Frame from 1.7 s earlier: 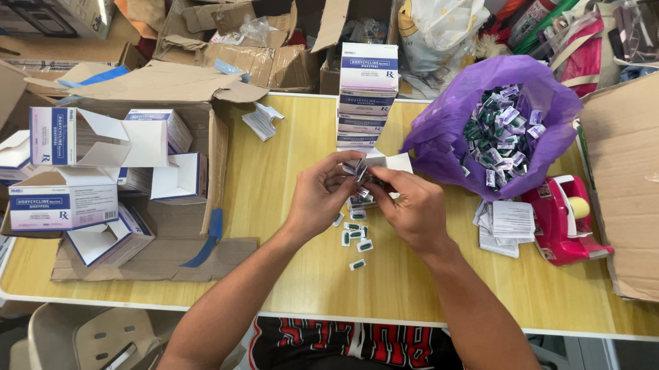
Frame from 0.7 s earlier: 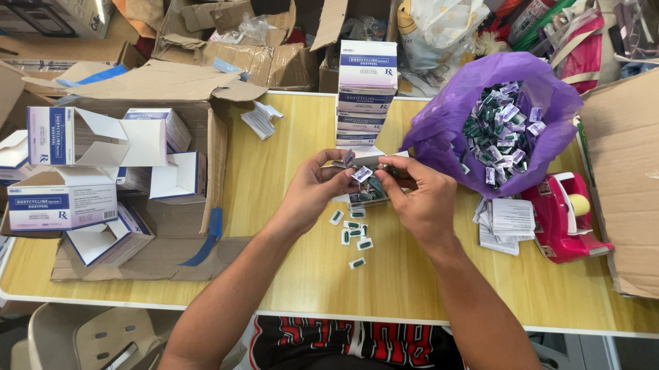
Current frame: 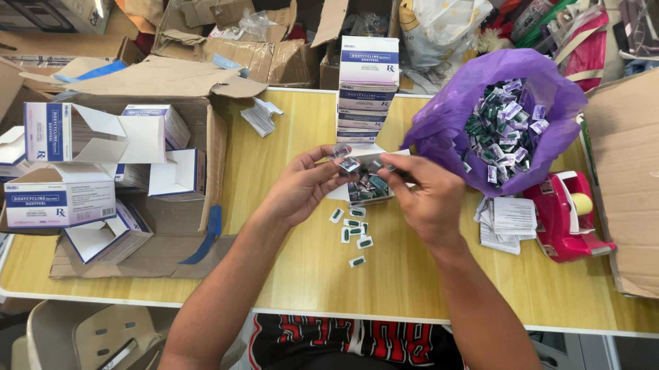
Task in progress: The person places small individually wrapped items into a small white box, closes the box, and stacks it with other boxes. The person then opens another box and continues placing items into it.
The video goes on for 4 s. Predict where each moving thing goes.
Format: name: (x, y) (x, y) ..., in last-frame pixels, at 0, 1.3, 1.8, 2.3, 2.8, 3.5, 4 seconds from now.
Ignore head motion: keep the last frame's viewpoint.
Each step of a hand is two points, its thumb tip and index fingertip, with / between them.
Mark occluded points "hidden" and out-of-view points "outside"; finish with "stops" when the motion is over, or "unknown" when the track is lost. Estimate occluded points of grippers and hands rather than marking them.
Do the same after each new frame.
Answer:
few wrapped green capsules: (347, 160) (364, 152) (349, 152) (347, 149) (364, 182) hidden hidden
left hand: (336, 160)/(345, 151) (371, 163)/(369, 139) (354, 160)/(357, 138) (354, 160)/(352, 133) (372, 186)/(365, 176) (367, 174)/(351, 140) (365, 166)/(354, 148)
right hand: (382, 170)/(387, 154) (387, 173)/(391, 157) (382, 171)/(383, 158) (381, 172)/(380, 159) (418, 154)/(428, 144) (399, 163)/(408, 153) (381, 174)/(392, 159)

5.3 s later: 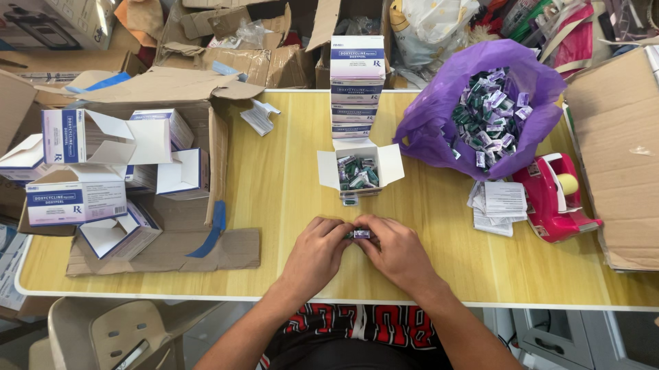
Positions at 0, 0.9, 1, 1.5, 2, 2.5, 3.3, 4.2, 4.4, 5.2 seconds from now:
small bunch of wrapped green capsules: (359, 233) (356, 226) (358, 209) (376, 137) (402, 127) (405, 133) (381, 147) (367, 156) hidden hidden
left hand: (349, 241)/(352, 225) (357, 233)/(356, 217) (359, 219)/(358, 203) (374, 145)/(375, 127) (348, 138)/(350, 128) (354, 139)/(349, 128) (344, 145)/(337, 133) (348, 152)/(345, 137) (346, 201)/(338, 194) (343, 245)/(346, 239)
right hand: (357, 240)/(358, 220) (360, 227)/(360, 214) (363, 216)/(363, 202) (382, 138)/(388, 127) (403, 131)/(412, 121) (406, 134)/(413, 125) (379, 150)/(387, 137) (370, 163)/(368, 145) (358, 227)/(357, 210) (363, 243)/(362, 234)

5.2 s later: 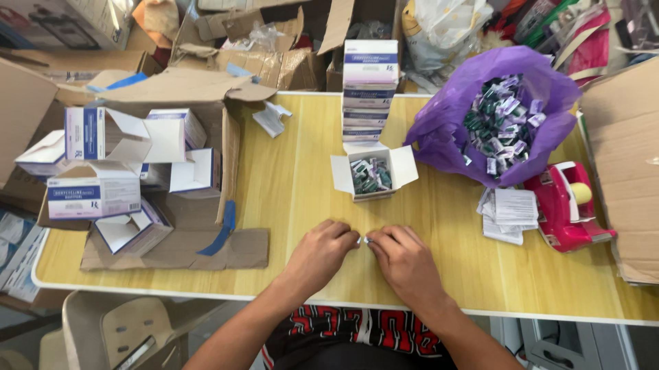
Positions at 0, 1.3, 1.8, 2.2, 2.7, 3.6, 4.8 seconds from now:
wrapped green capsule: (367, 241) (388, 221) hidden hidden hidden hidden hidden
wrapped green capsule: (359, 241) (381, 225) hidden hidden hidden hidden hidden
left hand: (352, 248)/(354, 242) (380, 228)/(380, 215) (384, 217)/(381, 209) (355, 256)/(368, 237) (368, 188)/(371, 174) (338, 191)/(347, 183) (480, 124)/(484, 111)
right hand: (372, 247)/(371, 238) (383, 240)/(393, 206) (397, 183)/(400, 176) (402, 255)/(408, 231) (369, 301)/(359, 286) (374, 186)/(379, 163) (490, 135)/(501, 104)

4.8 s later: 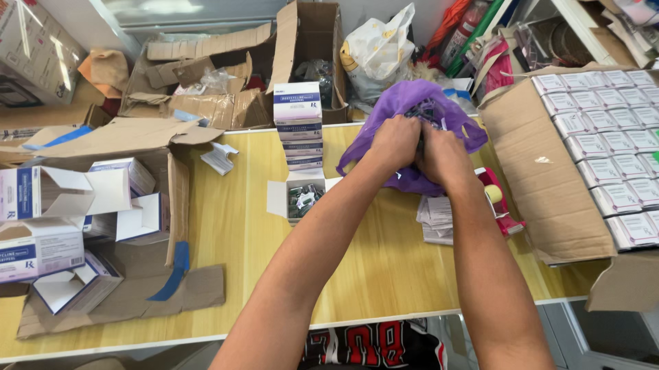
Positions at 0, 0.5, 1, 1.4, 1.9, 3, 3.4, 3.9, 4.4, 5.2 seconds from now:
large handful of wrapped green capsules: (421, 128) (404, 137) (298, 260) (281, 254) (276, 251) (250, 258) stops
left hand: (407, 144)/(408, 132) (392, 137)/(398, 127) (303, 262)/(311, 248) (295, 255)/(296, 238) (292, 260)/(291, 244) (297, 266)/(292, 249) (296, 276)/(300, 268) (284, 213)/(278, 205) (284, 290)/(282, 286) (295, 219)/(291, 204)
right hand: (414, 153)/(419, 126) (409, 146)/(405, 124) (320, 260)/(313, 240) (310, 252)/(305, 228) (315, 256)/(317, 237) (341, 251)/(348, 250) (309, 257)/(305, 240) (325, 283)/(325, 274) (322, 245)/(322, 238) (334, 280)/(333, 267)

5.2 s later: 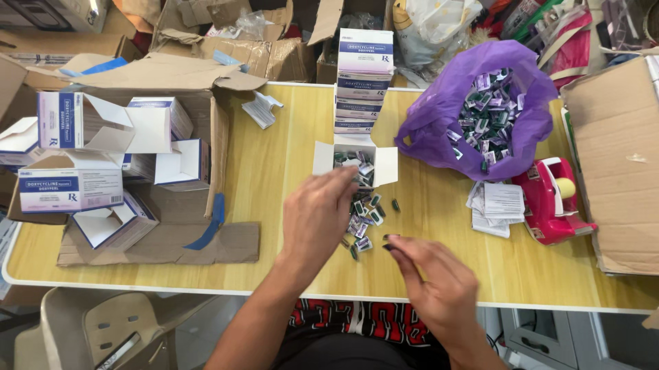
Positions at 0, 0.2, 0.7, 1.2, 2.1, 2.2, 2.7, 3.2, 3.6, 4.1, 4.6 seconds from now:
left hand: (359, 182)/(357, 165) (353, 232)/(345, 207) (343, 241)/(345, 222) (343, 197)/(342, 191) (343, 231)/(337, 224) (343, 226)/(343, 225) (335, 208)/(343, 198) (354, 158)/(351, 141) (347, 195)/(362, 175) (336, 204)/(339, 187) (341, 202)/(343, 184)
right hand: (395, 252)/(398, 238) (413, 209)/(422, 200) (355, 256)/(357, 227) (363, 253)/(363, 243) (394, 246)/(403, 235) (381, 248)/(392, 236) (395, 221)/(410, 210) (368, 213)/(377, 192) (350, 223)/(359, 200) (388, 228)/(401, 224) (347, 228)/(353, 217)

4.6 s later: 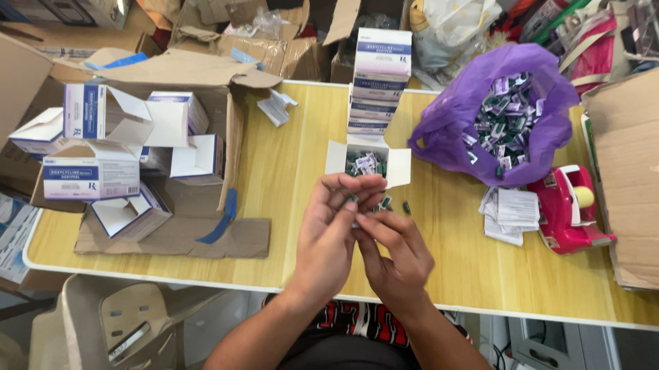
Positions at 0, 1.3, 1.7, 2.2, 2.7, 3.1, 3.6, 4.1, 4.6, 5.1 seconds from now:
left hand: (353, 201)/(355, 183) (359, 232)/(357, 208) (347, 214)/(354, 197) (368, 220)/(372, 206) (358, 225)/(360, 207) (357, 225)/(356, 201) (361, 156)/(357, 148) (385, 224)/(384, 209) (370, 220)/(372, 210) (352, 208)/(348, 195)
right hand: (357, 227)/(364, 216) (373, 233)/(374, 209) (374, 223)/(375, 213) (370, 229)/(366, 216) (386, 199)/(395, 185) (368, 223)/(371, 212) (382, 233)/(384, 224) (402, 217)/(405, 204) (409, 215)/(403, 211) (405, 221)/(397, 205)

